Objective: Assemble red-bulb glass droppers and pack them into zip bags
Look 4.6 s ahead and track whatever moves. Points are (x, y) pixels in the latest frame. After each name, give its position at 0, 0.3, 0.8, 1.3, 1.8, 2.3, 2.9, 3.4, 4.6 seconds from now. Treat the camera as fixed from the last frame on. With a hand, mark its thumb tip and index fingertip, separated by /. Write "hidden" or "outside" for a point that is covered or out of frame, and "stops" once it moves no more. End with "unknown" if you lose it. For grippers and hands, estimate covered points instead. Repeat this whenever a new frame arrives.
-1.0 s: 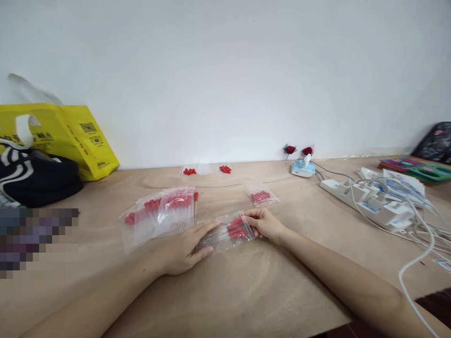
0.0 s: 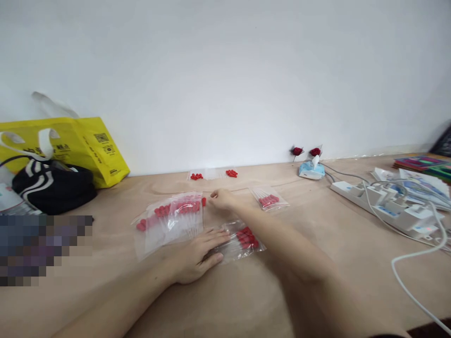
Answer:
clear zip bag of red-bulb droppers: (237, 241) (232, 244) (242, 238) (244, 235) (244, 234) (243, 234) (243, 227) (237, 220) (233, 213)
red-bulb glass dropper: (204, 208) (204, 208) (270, 202) (282, 208) (256, 216) hidden hidden hidden hidden
left hand: (220, 256)/(232, 238) (219, 258)/(232, 240) (224, 247)/(233, 233) (228, 248)/(236, 232) (229, 248)/(236, 226) (228, 248)/(236, 226) (223, 220)/(235, 218) (235, 241)/(231, 238) (223, 233)/(225, 228)
right hand: (211, 204)/(212, 203) (202, 202)/(205, 201) (275, 187)/(276, 184) (291, 193)/(293, 192) (265, 208)/(269, 208) (249, 221)/(251, 224) (265, 220)/(259, 219) (251, 237)/(247, 227) (251, 227)/(246, 222)

